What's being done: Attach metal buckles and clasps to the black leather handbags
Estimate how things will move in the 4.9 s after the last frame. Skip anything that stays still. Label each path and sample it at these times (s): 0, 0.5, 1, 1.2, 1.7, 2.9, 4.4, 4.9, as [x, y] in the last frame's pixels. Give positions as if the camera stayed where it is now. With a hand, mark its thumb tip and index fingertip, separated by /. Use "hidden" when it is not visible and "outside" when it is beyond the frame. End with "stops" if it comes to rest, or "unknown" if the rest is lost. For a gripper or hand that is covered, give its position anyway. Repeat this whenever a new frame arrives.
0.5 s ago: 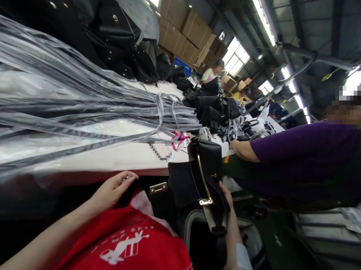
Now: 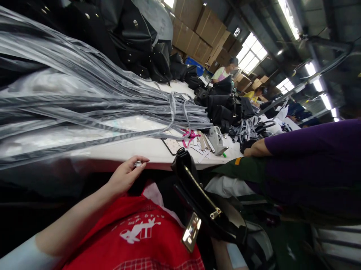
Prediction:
black leather handbag with gold clasp: [189, 188] [166, 200] [160, 204] [160, 203] [168, 203] [170, 200] [175, 198] [174, 196]
small silver metal piece: [138, 164] [148, 172] [145, 170] [144, 169] [143, 182] hidden hidden hidden
left hand: [148, 164]/[148, 163] [150, 175]/[154, 173] [155, 178]/[157, 176] [146, 175]/[147, 173] [157, 185]/[144, 187] [160, 176]/[150, 177] [156, 183]/[152, 181] [154, 183]/[150, 181]

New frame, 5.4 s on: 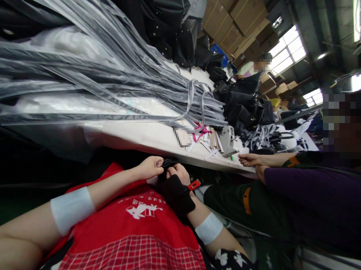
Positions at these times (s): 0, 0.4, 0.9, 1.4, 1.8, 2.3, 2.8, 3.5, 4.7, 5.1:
left hand: [160, 171]/[157, 167] [160, 171]/[155, 168] [161, 169]/[157, 166] [162, 167]/[157, 165] [159, 167]/[155, 164] [161, 169]/[158, 166] [163, 166]/[159, 164] [166, 165]/[159, 163] [161, 167]/[156, 164] [166, 166]/[160, 164]
right hand: [168, 172]/[167, 171] [163, 174]/[161, 174] [167, 170]/[166, 171] [169, 171]/[168, 172] [172, 174]/[170, 174] [173, 172]/[172, 174] [168, 169]/[167, 168] [168, 167]/[169, 167] [171, 172]/[168, 171] [185, 186]/[179, 175]

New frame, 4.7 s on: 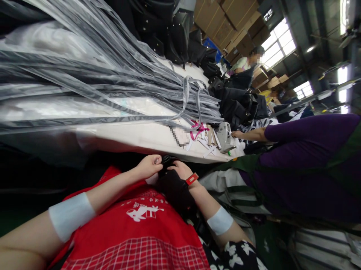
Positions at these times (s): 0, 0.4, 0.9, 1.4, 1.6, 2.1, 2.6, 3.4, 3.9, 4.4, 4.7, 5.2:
black leather handbag with gold clasp: [174, 184] [178, 183] [176, 188] [171, 188] [169, 188] [172, 192] [176, 187] [183, 176] [175, 182] [175, 183] [175, 185] [172, 185]
small silver metal piece: [156, 161] [159, 161] [161, 162] [163, 163] [163, 162] [170, 171] [171, 166] [148, 147] [152, 151] [154, 149] [155, 148] [142, 154]
left hand: [161, 167]/[155, 166] [166, 167]/[159, 165] [172, 158]/[172, 160] [176, 168]/[169, 168] [176, 168]/[169, 168] [179, 173]/[175, 175] [179, 170]/[175, 172] [152, 147]/[152, 147] [159, 155]/[159, 149] [161, 150]/[159, 147] [159, 151]/[155, 151] [145, 159]/[145, 160]
right hand: [171, 172]/[168, 171] [187, 186]/[179, 175] [176, 180]/[173, 189] [167, 176]/[166, 188] [166, 177]/[166, 187] [172, 172]/[172, 178] [179, 170]/[175, 169] [211, 162]/[205, 168] [196, 174]/[191, 186] [196, 174]/[192, 186] [199, 179]/[188, 191] [192, 201]/[183, 186]

